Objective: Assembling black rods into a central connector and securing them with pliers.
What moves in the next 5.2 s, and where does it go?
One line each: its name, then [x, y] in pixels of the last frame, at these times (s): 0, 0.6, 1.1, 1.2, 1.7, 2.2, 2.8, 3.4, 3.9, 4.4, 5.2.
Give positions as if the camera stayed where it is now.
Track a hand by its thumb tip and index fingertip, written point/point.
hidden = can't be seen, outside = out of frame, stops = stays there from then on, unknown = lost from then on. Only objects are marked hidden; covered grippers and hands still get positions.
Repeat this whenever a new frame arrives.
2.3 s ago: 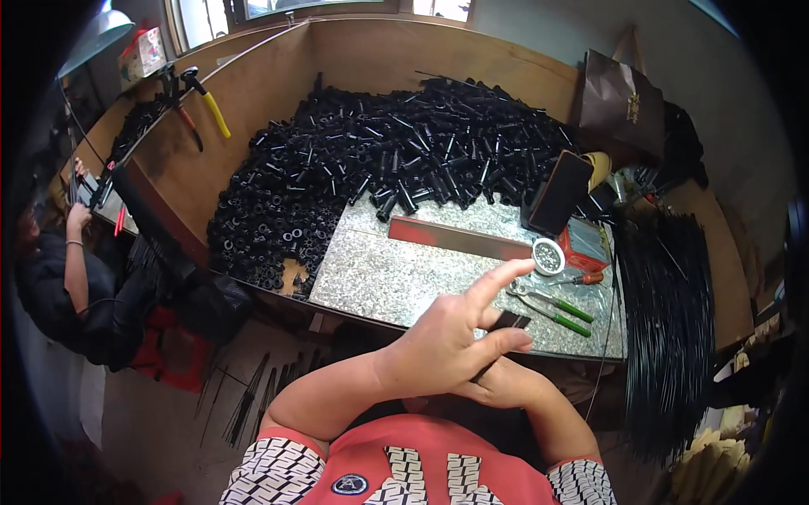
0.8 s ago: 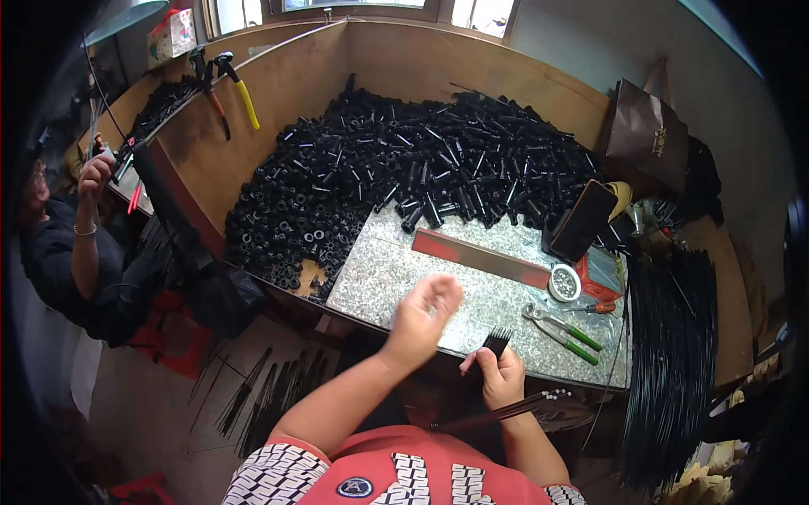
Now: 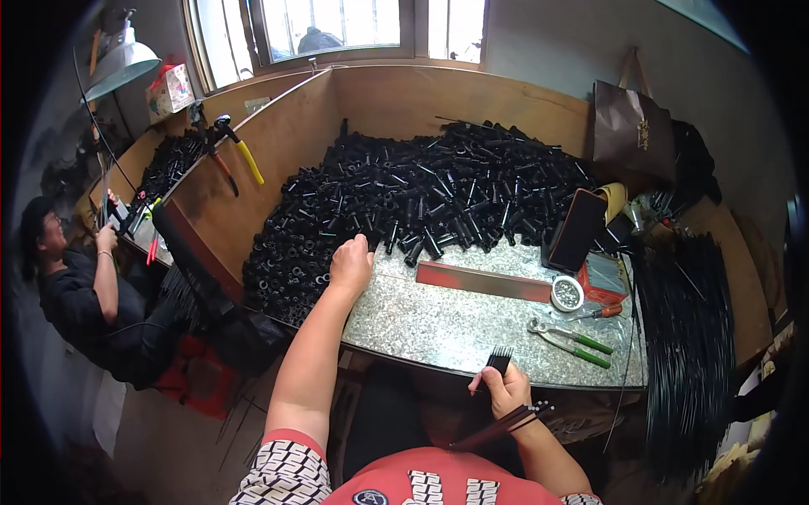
bundle of thin black rods: [498, 364] [499, 365] [499, 363] [498, 360] [496, 365] [495, 363] [494, 363] [489, 365] [484, 368] [483, 373] [471, 392]
small black notched connector: hidden [374, 248] [456, 326] [459, 331] [470, 335] [476, 334] [480, 337] [480, 341] [474, 344] stops
left hand: [371, 255]/[362, 246] [369, 256]/[372, 245] [452, 322]/[458, 307] [453, 326]/[460, 311] [464, 332]/[473, 315] [470, 332]/[480, 313] [472, 333]/[482, 315] [471, 339]/[483, 324] [472, 357]/[474, 341] [472, 361]/[477, 344] [466, 354]/[473, 341]
right hand: [488, 366]/[481, 380] [486, 368]/[481, 378] [490, 364]/[481, 375] [488, 364]/[480, 376] [485, 368]/[478, 379] [488, 367]/[480, 376] [484, 367]/[473, 369] [477, 371]/[468, 371] [472, 374]/[468, 379] [469, 380]/[466, 374] [464, 375]/[465, 378]

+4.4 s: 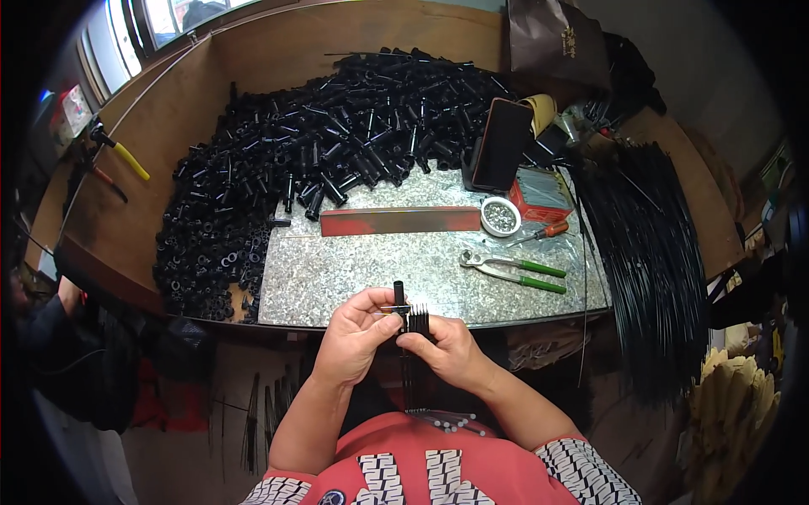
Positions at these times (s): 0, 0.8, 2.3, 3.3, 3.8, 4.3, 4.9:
bundle of thin black rods: [416, 327] [408, 351] stops
left hand: [397, 318]/[400, 296] [389, 310]/[395, 293] [388, 319]/[396, 298] [381, 308]/[402, 300] stops

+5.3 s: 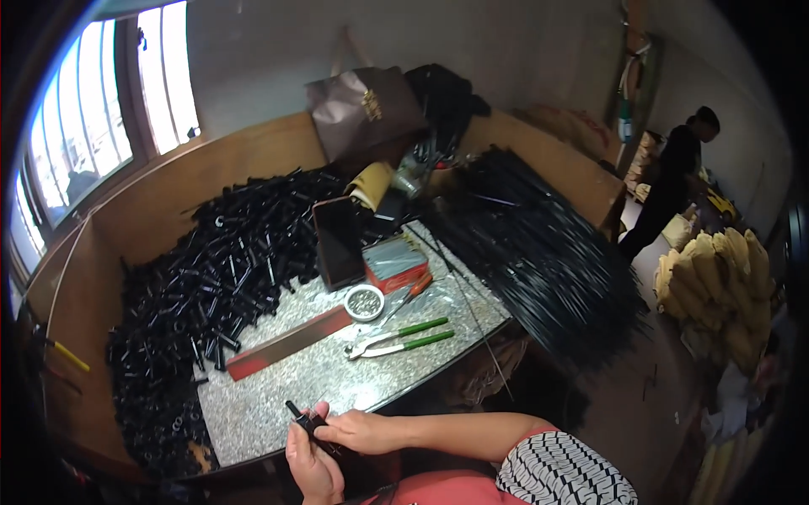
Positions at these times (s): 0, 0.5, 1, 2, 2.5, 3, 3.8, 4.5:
bundle of thin black rods: [327, 444] [322, 439] [329, 444] [346, 438] [348, 435] [346, 434] [335, 422] [336, 441]
small black notched connector: [300, 415] [297, 409] [295, 414] [321, 403] [325, 401] [326, 403] [321, 405] [313, 411]
left hand: [292, 426]/[307, 412] [289, 417]/[303, 407] [289, 421]/[303, 404] [315, 416]/[331, 393] [318, 415]/[334, 393] [318, 416]/[334, 397] [318, 417]/[333, 406] [302, 421]/[319, 401]
right hand: [319, 431]/[333, 440] [324, 432]/[329, 441] [345, 446]/[356, 438] unknown

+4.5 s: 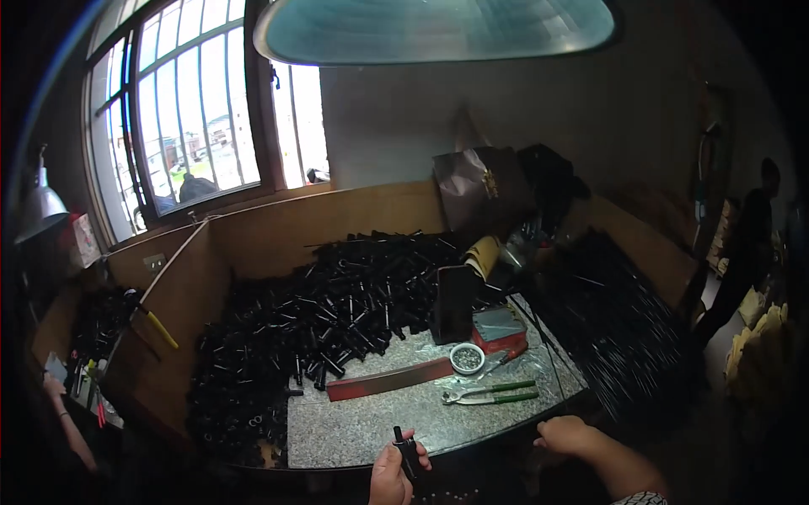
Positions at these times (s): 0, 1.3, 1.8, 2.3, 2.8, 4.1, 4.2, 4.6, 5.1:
black plastic runner tube: hidden hidden hidden [385, 376] [402, 390] [406, 406] [401, 406] [393, 408] [396, 419]
right hand: [535, 445]/[546, 436] [376, 343]/[378, 340] [363, 349]/[364, 344] [393, 369]/[391, 363] [402, 369]/[397, 371] [404, 389]/[395, 385] [400, 392]/[390, 387] [391, 395]/[382, 389] [390, 421]/[381, 397]

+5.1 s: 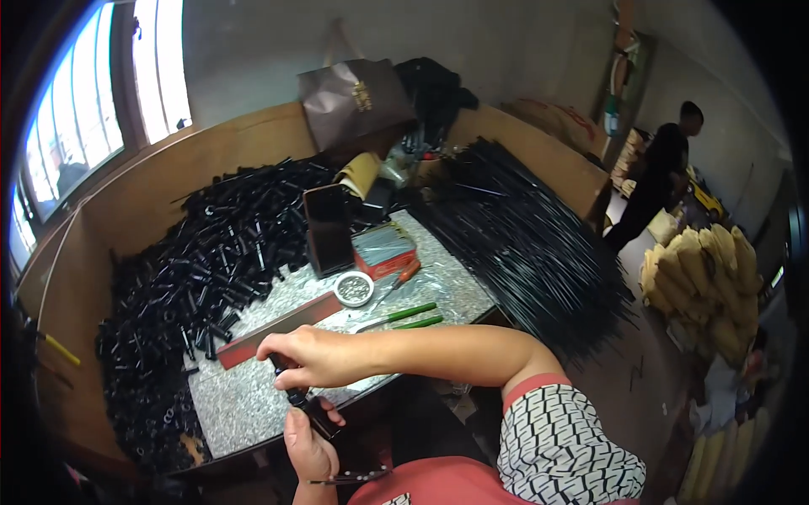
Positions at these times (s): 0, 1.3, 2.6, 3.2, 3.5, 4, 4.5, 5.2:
left hand: [292, 407]/[309, 392] [308, 402]/[333, 388] [299, 399]/[320, 384] [302, 401]/[323, 383] [298, 402]/[318, 382] [300, 404]/[319, 381] [295, 404]/[315, 384] [288, 413]/[298, 389]
right hand: [281, 384]/[264, 356] [296, 384]/[276, 361] [302, 386]/[281, 346] [319, 404]/[319, 388] [310, 407]/[311, 396] [314, 407]/[314, 398] [316, 412]/[303, 393] [313, 422]/[329, 428]

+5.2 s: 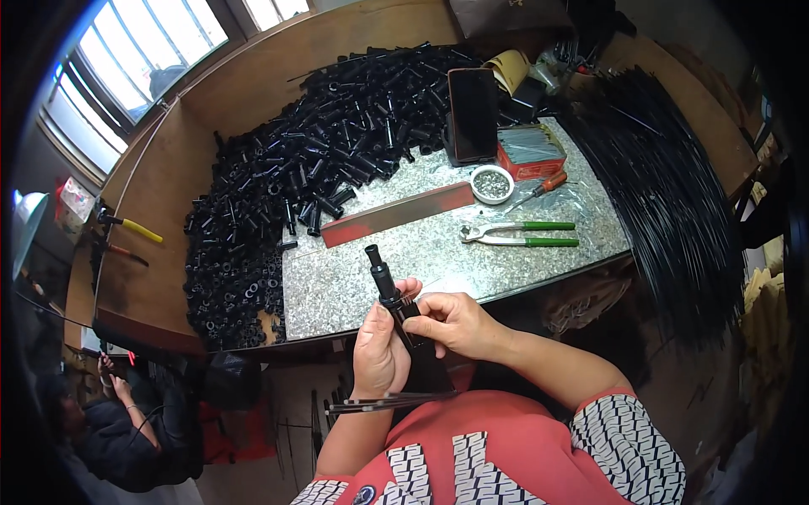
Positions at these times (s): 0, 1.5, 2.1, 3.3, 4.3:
bundle of thin black rods: [415, 341] [413, 350] [400, 347] [284, 336] [286, 338]
black plastic runner tube: [382, 276] [374, 290] [356, 297] [294, 306] [296, 313]
left hand: [383, 308]/[402, 284] [380, 320]/[397, 291] [370, 322]/[401, 290] [322, 325]/[307, 320] [323, 341]/[303, 319]
right hand: [408, 324]/[423, 334] [406, 324]/[415, 342] [394, 328]/[410, 341] [333, 344]/[351, 334] [332, 346]/[349, 346]

